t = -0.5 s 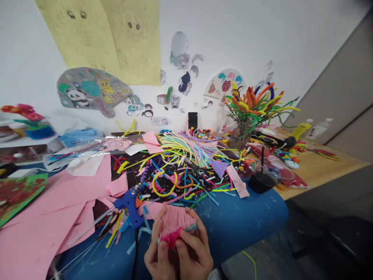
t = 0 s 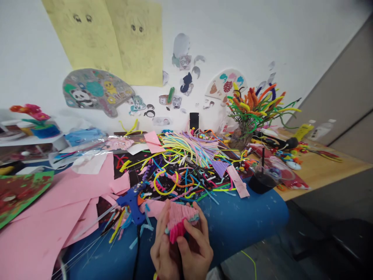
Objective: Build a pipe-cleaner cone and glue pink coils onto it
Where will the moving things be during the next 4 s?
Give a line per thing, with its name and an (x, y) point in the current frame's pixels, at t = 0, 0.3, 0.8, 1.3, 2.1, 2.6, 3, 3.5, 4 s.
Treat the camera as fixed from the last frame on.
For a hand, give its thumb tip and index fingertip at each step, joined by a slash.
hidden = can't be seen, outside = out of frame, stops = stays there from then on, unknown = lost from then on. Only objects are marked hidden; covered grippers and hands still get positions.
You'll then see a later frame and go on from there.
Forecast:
hot pink pipe-cleaner coil: (177, 231) (180, 231) (173, 230) (171, 235) (187, 225) (194, 216) (186, 233) (209, 204) (209, 204)
left hand: (162, 230)/(168, 209) (166, 236)/(169, 216) (166, 222)/(169, 208) (159, 229)/(158, 212) (172, 226)/(177, 214) (173, 229)/(184, 211) (187, 237)/(197, 234) (171, 230)/(185, 205) (181, 226)/(186, 205)
right hand: (181, 235)/(182, 224) (180, 232)/(183, 226) (183, 229)/(176, 225) (187, 239)/(176, 230) (190, 227)/(185, 222) (197, 221)/(194, 217) (189, 238)/(187, 240) (218, 209)/(219, 199) (191, 220)/(186, 210)

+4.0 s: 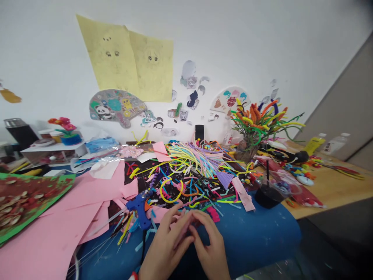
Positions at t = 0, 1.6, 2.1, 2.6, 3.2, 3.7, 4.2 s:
pink pipe-cleaner cone with blue trim: (184, 222) hidden (131, 219) (129, 213) (122, 198) (132, 208) (135, 209)
blue hot glue gun: (139, 208) (173, 197) (155, 189) (161, 188) (176, 195) (173, 220) (171, 212)
right hand: (195, 227)/(190, 216) (173, 202)/(165, 197) (151, 199)/(149, 194) (159, 196)/(156, 193) (169, 203)/(166, 201) (163, 226)/(162, 235) (152, 221)/(155, 212)

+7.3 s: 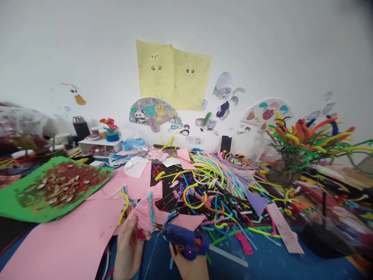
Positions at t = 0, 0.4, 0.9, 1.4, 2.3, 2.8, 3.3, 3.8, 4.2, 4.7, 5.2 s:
left hand: (138, 216)/(140, 216) (138, 217)/(140, 214) (137, 218)/(138, 215) (139, 219)/(141, 217) (139, 220)/(141, 216) (136, 219)/(139, 217) (136, 219)/(137, 219) (132, 217)/(134, 214) (133, 217)/(136, 210) (132, 217)/(132, 211) (133, 219)/(132, 212)
right hand: (174, 241)/(181, 238) (174, 239)/(181, 236) (172, 241)/(176, 239) (174, 241)/(177, 235) (173, 240)/(178, 237) (173, 240)/(177, 237) (174, 241)/(175, 239) (174, 241)/(170, 240) (172, 241)/(177, 242) (173, 243)/(177, 237) (173, 243)/(177, 237)

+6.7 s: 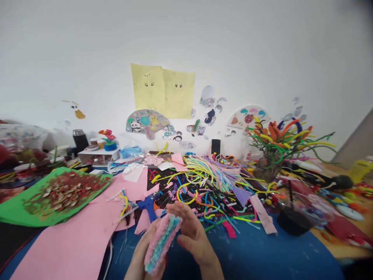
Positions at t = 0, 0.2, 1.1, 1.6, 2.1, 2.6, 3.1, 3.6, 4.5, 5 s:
pink pipe-cleaner cone with blue trim: (163, 243) (180, 239) (203, 219) (184, 214) (186, 217) (181, 217) (181, 215) (178, 214) (146, 221) (130, 219)
hot pink pipe-cleaner coil: (230, 229) (230, 229) (227, 224) (226, 229) (225, 224) (186, 219) (188, 213) (192, 211) (181, 223) (182, 225)
left hand: (153, 234)/(155, 226) (173, 231)/(176, 220) (196, 223)/(197, 215) (180, 219)/(179, 214) (175, 225)/(179, 212) (179, 221)/(178, 211) (177, 219)/(177, 210) (174, 219)/(173, 203) (147, 226)/(144, 218) unknown
right hand: (178, 233)/(174, 204) (184, 239)/(181, 214) (230, 226)/(226, 222) (227, 235)/(228, 236) (228, 232)/(227, 227) (193, 222)/(191, 222) (194, 218)/(192, 217) (197, 216)/(195, 213) (189, 229)/(184, 231) (146, 216)/(150, 208)

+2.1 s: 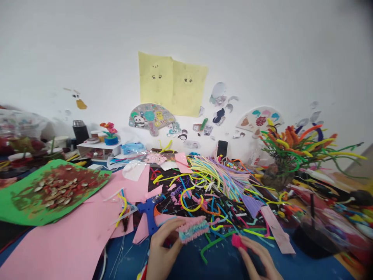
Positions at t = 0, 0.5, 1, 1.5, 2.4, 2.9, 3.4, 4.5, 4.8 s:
pink pipe-cleaner cone with blue trim: (192, 229) (188, 230) (187, 226) (183, 225) (147, 232) (128, 229) (108, 226) (120, 209) (126, 215)
hot pink pipe-cleaner coil: (237, 241) (197, 238) (197, 228) (203, 227) (187, 239) (190, 245) stops
blue hot glue gun: (148, 211) (148, 211) (148, 211) (148, 211) (148, 211) (148, 209) hidden (175, 214) (176, 214)
left hand: (179, 238)/(185, 224) (184, 234)/(184, 221) (182, 231)/(182, 219) (178, 230)/(177, 211) (147, 239)/(144, 229) unknown
right hand: (239, 250)/(239, 244) (204, 240)/(201, 240) (203, 233)/(201, 232) (207, 231)/(203, 226) (194, 242)/(188, 245) (146, 222)/(151, 213) unknown

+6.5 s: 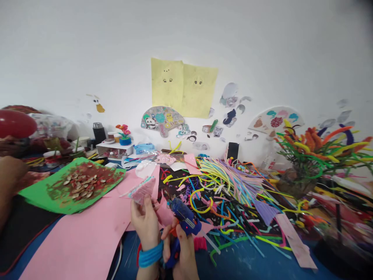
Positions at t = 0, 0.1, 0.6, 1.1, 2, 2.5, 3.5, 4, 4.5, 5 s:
pink pipe-cleaner cone with blue trim: (143, 191) (145, 189) (121, 189) (143, 195) (144, 205) (138, 206) (142, 217) (109, 215) (154, 214) (186, 214)
blue hot glue gun: (185, 216) (185, 217) (200, 221) (186, 225) (175, 237) (173, 238) (175, 239) (174, 236) (153, 211) (158, 208)
left hand: (149, 194)/(147, 196) (151, 191)/(149, 194) (129, 188)/(118, 186) (143, 200)/(138, 190) (138, 212)/(138, 202) (134, 211)/(131, 202) (140, 217)/(138, 209) (117, 213)/(109, 208) unknown
right hand: (178, 225)/(170, 225) (179, 225)/(171, 227) (191, 222)/(179, 227) (175, 226)/(167, 236) (162, 237)/(163, 244) (160, 238)/(163, 244) (165, 243)/(154, 241) (167, 236)/(163, 238) (162, 222)/(162, 207) (206, 245)/(201, 239)

